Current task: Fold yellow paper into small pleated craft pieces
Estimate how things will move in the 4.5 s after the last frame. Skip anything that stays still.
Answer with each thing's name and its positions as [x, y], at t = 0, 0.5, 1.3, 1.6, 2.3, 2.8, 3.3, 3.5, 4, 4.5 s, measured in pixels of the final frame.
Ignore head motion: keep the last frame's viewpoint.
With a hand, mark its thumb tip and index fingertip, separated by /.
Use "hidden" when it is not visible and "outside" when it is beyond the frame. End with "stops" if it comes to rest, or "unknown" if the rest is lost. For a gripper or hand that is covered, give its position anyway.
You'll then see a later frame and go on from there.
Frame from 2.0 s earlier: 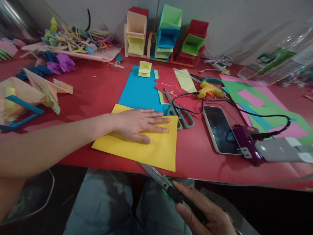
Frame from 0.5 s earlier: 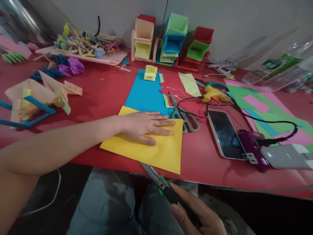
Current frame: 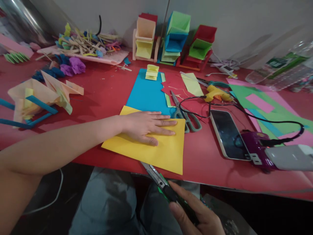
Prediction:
yellow paper stack: [147, 140] [148, 141] [148, 141] [148, 141] [147, 132] [137, 127] [144, 128] [142, 128] [143, 124] [142, 125]
green and black utility knife: hidden [165, 189] [194, 199] [207, 203] [186, 113] [189, 97] [194, 101] [201, 109] [179, 158] [170, 160]
left hand: [159, 145]/[177, 134] [159, 146]/[176, 134] [159, 145]/[177, 134] [158, 149]/[177, 130] [163, 128]/[160, 124] [166, 109]/[161, 123] [155, 114]/[153, 117] [146, 109]/[151, 112] [143, 98]/[150, 106] [151, 124]/[165, 129]

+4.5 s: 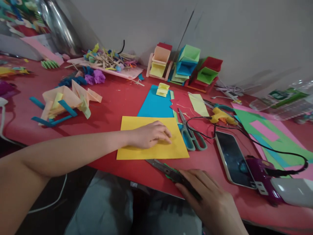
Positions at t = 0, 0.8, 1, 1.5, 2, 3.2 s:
green and black utility knife: [175, 176] [168, 178] [167, 178] [164, 177] [165, 177] [168, 181]
left hand: [159, 138]/[172, 145] [164, 144]/[173, 135] stops
right hand: [182, 183]/[179, 173] [177, 187]/[173, 173] [174, 186]/[171, 173] [172, 186]/[169, 173] [173, 186]/[171, 173] [177, 192]/[174, 178]

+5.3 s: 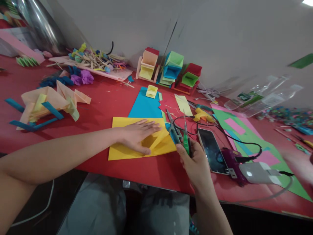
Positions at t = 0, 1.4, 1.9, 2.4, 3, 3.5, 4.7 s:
yellow paper stack: [141, 138] hidden hidden [142, 137] [142, 141] [151, 128] [155, 93]
green and black utility knife: hidden [150, 168] [145, 168] [177, 138] [192, 128] stops

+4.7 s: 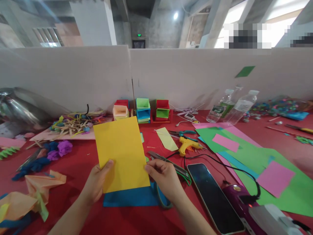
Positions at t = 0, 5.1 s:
yellow paper stack: [121, 155] [103, 150]
left hand: [115, 160]/[117, 158] [96, 155]/[97, 153]

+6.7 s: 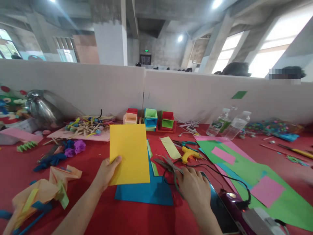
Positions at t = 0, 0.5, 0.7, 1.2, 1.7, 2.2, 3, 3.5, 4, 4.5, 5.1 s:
yellow paper stack: [129, 154] [138, 163] [140, 167] [139, 165] [137, 164] [124, 161] [120, 170] [120, 164] stops
single yellow paper sheet: hidden hidden hidden hidden [141, 164] [182, 139] [148, 149] [135, 193] [139, 194] [141, 196] [145, 199]
left hand: [123, 157]/[124, 158] [131, 162]/[134, 162] [131, 161]/[135, 163] [126, 159]/[130, 162] [126, 159]/[129, 161] [116, 156]/[119, 158] [113, 155]/[111, 152] [127, 178]/[136, 171] [135, 192]/[139, 178] [129, 187]/[132, 175] [135, 199]/[138, 179]
right hand: [177, 169]/[178, 170] [153, 159]/[158, 165] [154, 164]/[160, 170] [154, 161]/[160, 166] [155, 161]/[160, 168] [187, 149]/[187, 151] [166, 160]/[164, 158] [157, 191]/[152, 196] [161, 200]/[153, 205] [168, 212]/[169, 203] [166, 221]/[169, 192]

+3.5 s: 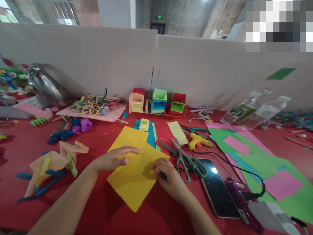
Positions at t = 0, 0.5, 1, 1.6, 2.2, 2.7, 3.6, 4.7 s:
single yellow paper sheet: [138, 173] [142, 174] [145, 175] [148, 178] [146, 172] [147, 170] [141, 168] [145, 170]
left hand: [131, 159]/[141, 153] [139, 172]/[143, 160] [134, 167]/[136, 156] [139, 177]/[142, 160] [131, 178]/[139, 179] [139, 177]/[139, 164] [154, 219]/[160, 184] [152, 211]/[165, 197]
right hand: [161, 173]/[156, 178] [164, 182]/[156, 185] [170, 192]/[172, 185] [168, 200]/[174, 176] [174, 194]/[164, 183] [169, 184]/[170, 192] [165, 177]/[169, 182] [178, 198]/[177, 195]

